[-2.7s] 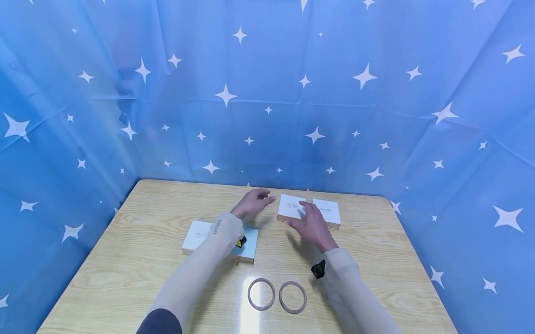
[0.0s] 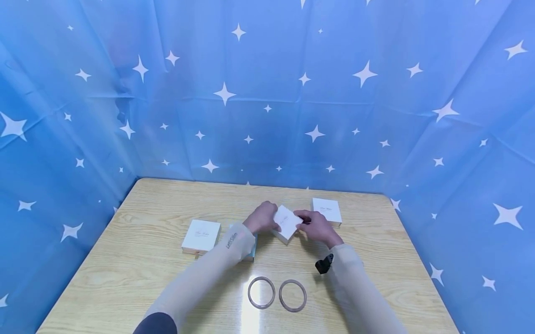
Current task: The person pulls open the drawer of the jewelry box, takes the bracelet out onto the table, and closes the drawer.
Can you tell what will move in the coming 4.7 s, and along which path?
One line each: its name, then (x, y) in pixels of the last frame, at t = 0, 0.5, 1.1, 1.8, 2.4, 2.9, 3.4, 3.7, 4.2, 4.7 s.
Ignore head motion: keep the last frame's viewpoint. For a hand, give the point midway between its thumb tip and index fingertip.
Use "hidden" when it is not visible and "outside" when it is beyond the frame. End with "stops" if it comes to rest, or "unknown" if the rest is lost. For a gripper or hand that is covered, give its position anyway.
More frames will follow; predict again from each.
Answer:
white jewelry box with drawer: (286, 224) (286, 232) stops
left hand: (286, 223) (289, 238) (290, 237) (297, 233) (293, 236) stops
right hand: (302, 220) (301, 223) (299, 223) (310, 223) (308, 236) (307, 237) (309, 238) (313, 239) (316, 239) (319, 239)

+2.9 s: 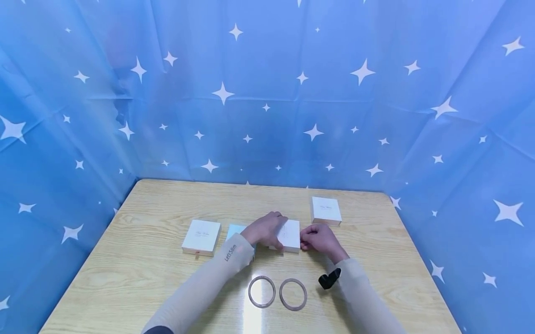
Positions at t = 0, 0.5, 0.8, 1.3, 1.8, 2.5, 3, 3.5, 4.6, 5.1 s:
right hand: (307, 236) (309, 237) (313, 238) (316, 238) (319, 238) (325, 239) (329, 240) (331, 240) (320, 231) (310, 237)

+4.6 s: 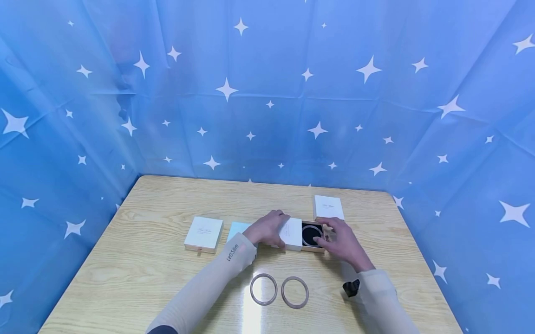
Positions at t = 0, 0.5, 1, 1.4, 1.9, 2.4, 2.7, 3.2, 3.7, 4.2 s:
right hand: (323, 230) (313, 236) stops

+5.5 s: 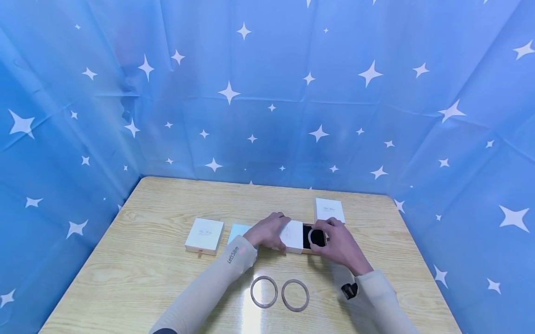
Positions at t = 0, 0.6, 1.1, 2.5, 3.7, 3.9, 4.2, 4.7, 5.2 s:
grey-brown bangle bracelet: (318, 238) (322, 259) (323, 285) (325, 296) stops
right hand: (318, 238) (320, 257) (322, 285) (323, 284) (338, 233) (336, 236) (334, 238) (333, 241) (326, 239)

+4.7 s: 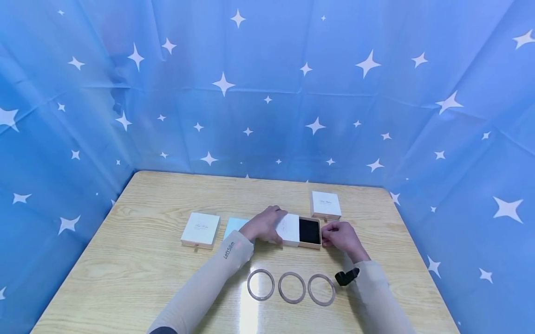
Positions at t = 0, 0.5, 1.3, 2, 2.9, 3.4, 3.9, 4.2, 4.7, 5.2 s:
right hand: (330, 235) (323, 233) (313, 232) (307, 231) (306, 219) (302, 219) (302, 221) (302, 224) (302, 230) (300, 236)

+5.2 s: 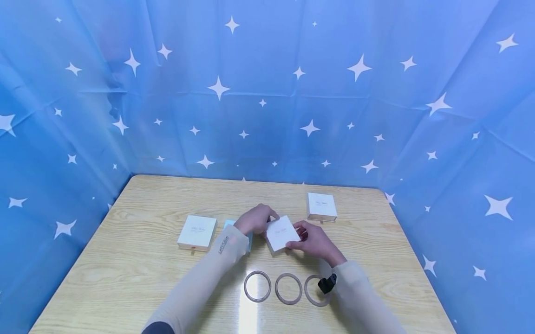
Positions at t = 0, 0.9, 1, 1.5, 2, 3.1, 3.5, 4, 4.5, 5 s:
left hand: (278, 226) (277, 226) (277, 227) (277, 226) (298, 211) (316, 192) (321, 197) (321, 200) (321, 205) (321, 215)
right hand: (296, 237) (290, 240) (290, 241) (291, 239) (300, 229) (338, 208) (338, 210) (338, 211) (339, 212) (340, 215)

